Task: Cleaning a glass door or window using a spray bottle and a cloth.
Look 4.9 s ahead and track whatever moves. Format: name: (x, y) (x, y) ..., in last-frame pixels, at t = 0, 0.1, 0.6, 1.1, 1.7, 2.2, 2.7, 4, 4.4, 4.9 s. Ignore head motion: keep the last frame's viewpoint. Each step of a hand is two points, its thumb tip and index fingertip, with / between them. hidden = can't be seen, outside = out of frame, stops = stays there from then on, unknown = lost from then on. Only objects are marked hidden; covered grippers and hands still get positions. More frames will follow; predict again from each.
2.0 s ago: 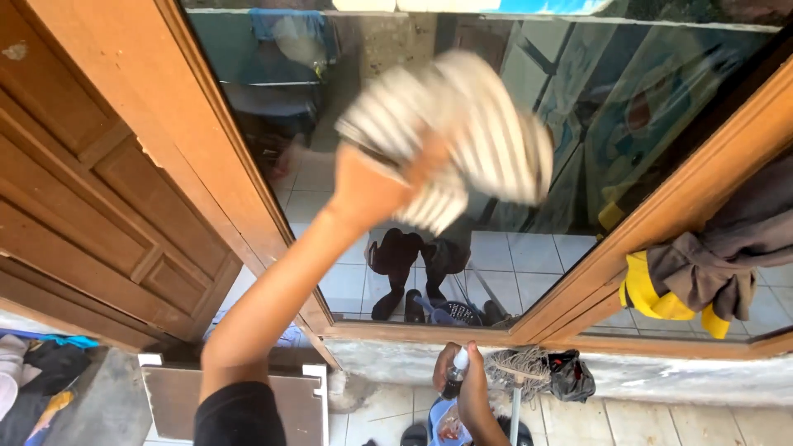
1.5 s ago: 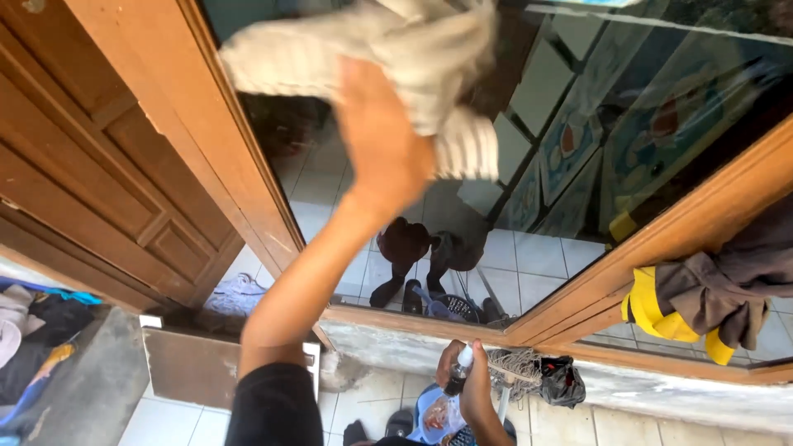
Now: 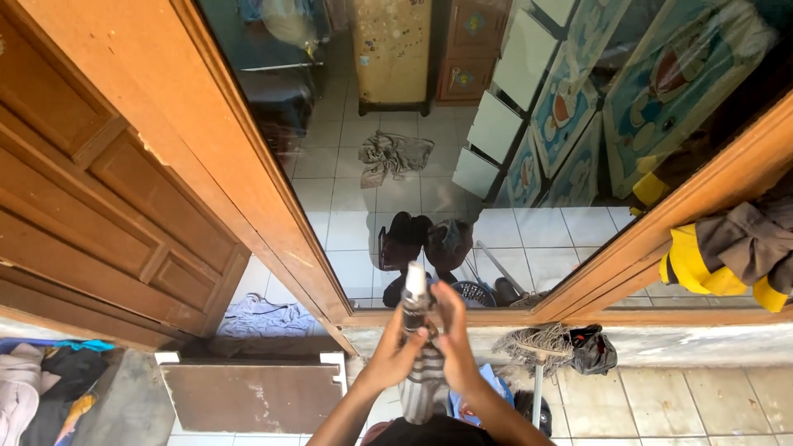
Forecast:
striped cleaning cloth: (423, 375) (414, 357) (554, 131) (440, 86) (353, 58) (344, 71) (512, 129) outside (504, 99) (510, 88)
small clear spray bottle: (415, 301) (396, 290) (344, 299) (322, 304) (338, 328) (359, 345) (348, 355) (397, 367) (424, 348) (371, 357)
left hand: (431, 335)/(431, 319) (414, 321)/(417, 311) (351, 331)/(370, 302) (340, 329)/(322, 291) (355, 342)/(353, 325) (381, 358)/(378, 327) (380, 363)/(369, 345) (420, 373)/(418, 361) (439, 362)/(443, 347) (393, 370)/(391, 357)
right hand: (450, 328)/(438, 288) (413, 350)/(426, 308) (490, 158)/(519, 126) (338, 138)/(347, 102) (324, 123)/(275, 113) (328, 158)/(281, 125) (434, 198)/(454, 114) (677, 17)/outside (458, 138)/(430, 104) (422, 113)/(451, 67)

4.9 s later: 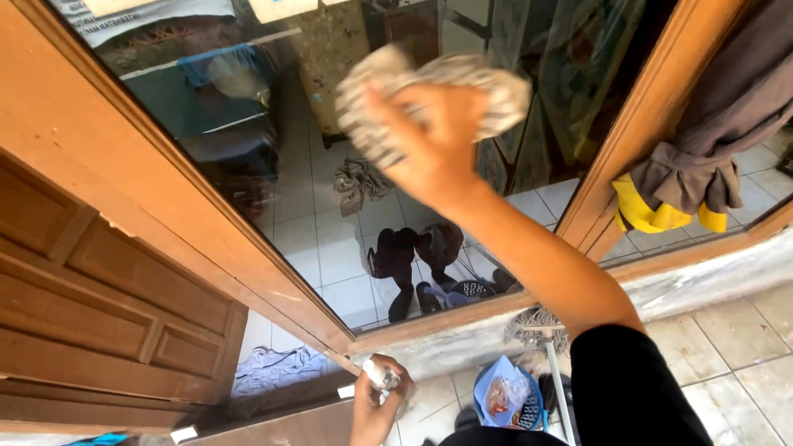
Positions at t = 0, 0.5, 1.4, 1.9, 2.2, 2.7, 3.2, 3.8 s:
striped cleaning cloth: (428, 99) (507, 70) (558, 38) (572, 41) (387, 235) (429, 241) (428, 132) (487, 119)
small clear spray bottle: (380, 378) (350, 397) (408, 361) (386, 367) (395, 357) (417, 368) (392, 386) (369, 392)
left hand: (405, 385)/(399, 373) (377, 402)/(370, 393) (430, 373)/(424, 362) (407, 376)/(402, 362) (418, 358)/(412, 348) (442, 370)/(433, 360) (415, 384)/(404, 374) (395, 395)/(387, 384)
right hand: (360, 139)/(369, 95) (436, 70)/(438, 41) (519, 9)/outside (516, 30)/outside (376, 261)/(346, 258) (440, 251)/(415, 258) (400, 184)/(390, 164) (462, 91)/(443, 67)

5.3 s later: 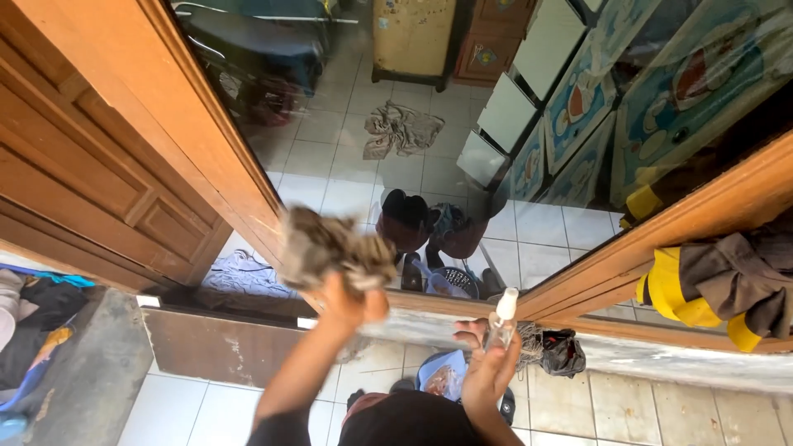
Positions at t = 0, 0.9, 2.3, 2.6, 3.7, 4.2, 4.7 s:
striped cleaning cloth: (335, 251) (567, 249) outside (471, 264) (431, 116) (436, 142) (427, 80)
small clear spray bottle: (501, 325) (563, 344) (520, 378) (532, 377) (406, 417) (426, 391) (445, 375)
left hand: (374, 304)/(355, 262) (530, 259)/(570, 253) outside (473, 289)/(481, 282) (425, 130)/(443, 84) (411, 146)/(447, 127) (443, 108)/(443, 35)
right hand: (500, 351)/(497, 320) (560, 372)/(558, 345) (534, 394)/(515, 366) (516, 393)/(531, 370) (391, 421)/(413, 409) (413, 398)/(433, 385) (431, 381)/(445, 358)

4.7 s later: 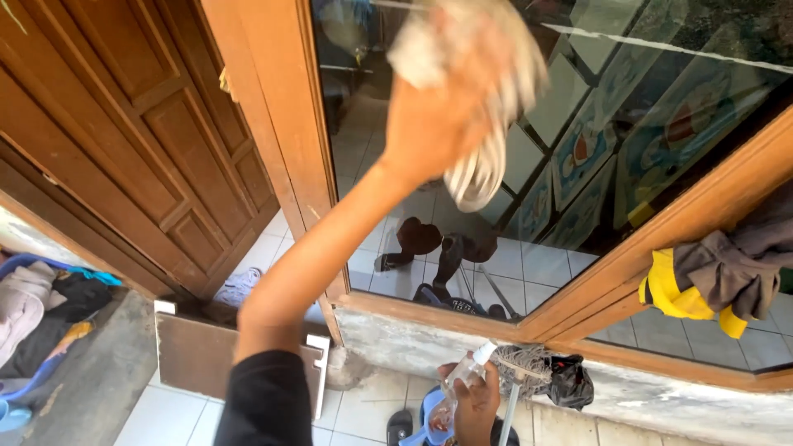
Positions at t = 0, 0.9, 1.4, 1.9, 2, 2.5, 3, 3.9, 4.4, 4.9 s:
striped cleaning cloth: (483, 87) (350, 383) (207, 406) (198, 371) (206, 357) (129, 294) (133, 264) (308, 157) (365, 136) (412, 126)
small clear spray bottle: (468, 372) (392, 341) (231, 361) (202, 341) (203, 334) (147, 255) (135, 227) (321, 145) (361, 131) (408, 116)
left hand: (491, 110)/(500, 53) (340, 341)/(353, 329) (181, 392)/(188, 370) (164, 357)/(190, 350) (176, 342)/(200, 342) (94, 283)/(124, 271) (143, 252)/(161, 252) (310, 138)/(323, 150) (364, 126)/(360, 149) (430, 116)/(434, 126)
right hand: (455, 377)/(468, 355) (369, 339)/(386, 325) (216, 370)/(217, 357) (192, 338)/(201, 355) (204, 311)/(203, 337) (162, 225)/(143, 264) (159, 205)/(129, 233) (341, 138)/(319, 144) (381, 129)/(360, 130) (420, 123)/(409, 116)

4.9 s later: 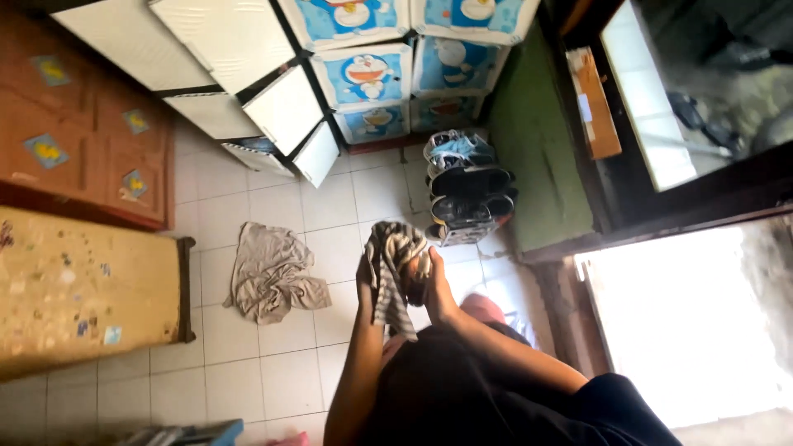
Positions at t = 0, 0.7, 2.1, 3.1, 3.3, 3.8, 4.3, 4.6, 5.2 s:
striped cleaning cloth: (395, 273) (373, 156) outside outside (713, 12) (491, 227) (530, 336) (550, 355) (630, 338)
small clear spray bottle: (418, 278) (411, 173) (467, 146) (498, 146) (523, 142) (497, 232) (516, 365) (543, 389) (659, 357)
left hand: (371, 246)/(387, 236) (371, 151)/(387, 144) outside outside (688, 43)/(708, 40) (507, 205)/(511, 232) (554, 316)/(560, 354) (566, 335)/(570, 376) (633, 324)/(641, 347)
right hand: (435, 250)/(413, 276) (431, 147)/(406, 174) (484, 143)/(490, 141) (513, 141)/(512, 138) (536, 133)/(536, 132) (497, 215)/(502, 218) (538, 369)/(506, 350) (570, 401)/(543, 377) (666, 347)/(661, 343)

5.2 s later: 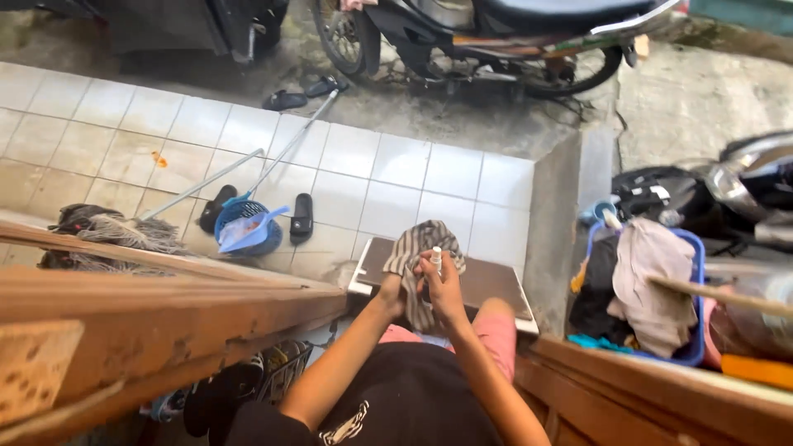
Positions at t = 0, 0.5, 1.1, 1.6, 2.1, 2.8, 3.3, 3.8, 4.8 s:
striped cleaning cloth: (419, 263) (418, 161) (458, 29) (373, 49) (216, 37) outside outside outside outside
small clear spray bottle: (432, 270) (451, 135) (493, 1) outside outside outside outside outside outside
left hand: (407, 254)/(430, 257) (410, 151)/(425, 147) (434, 24)/(456, 6) (352, 69)/(355, 38) (211, 41)/(207, 29) outside outside outside outside
right hand: (425, 262)/(423, 257) (444, 130)/(446, 143) outside/(484, 5) outside outside outside outside outside outside

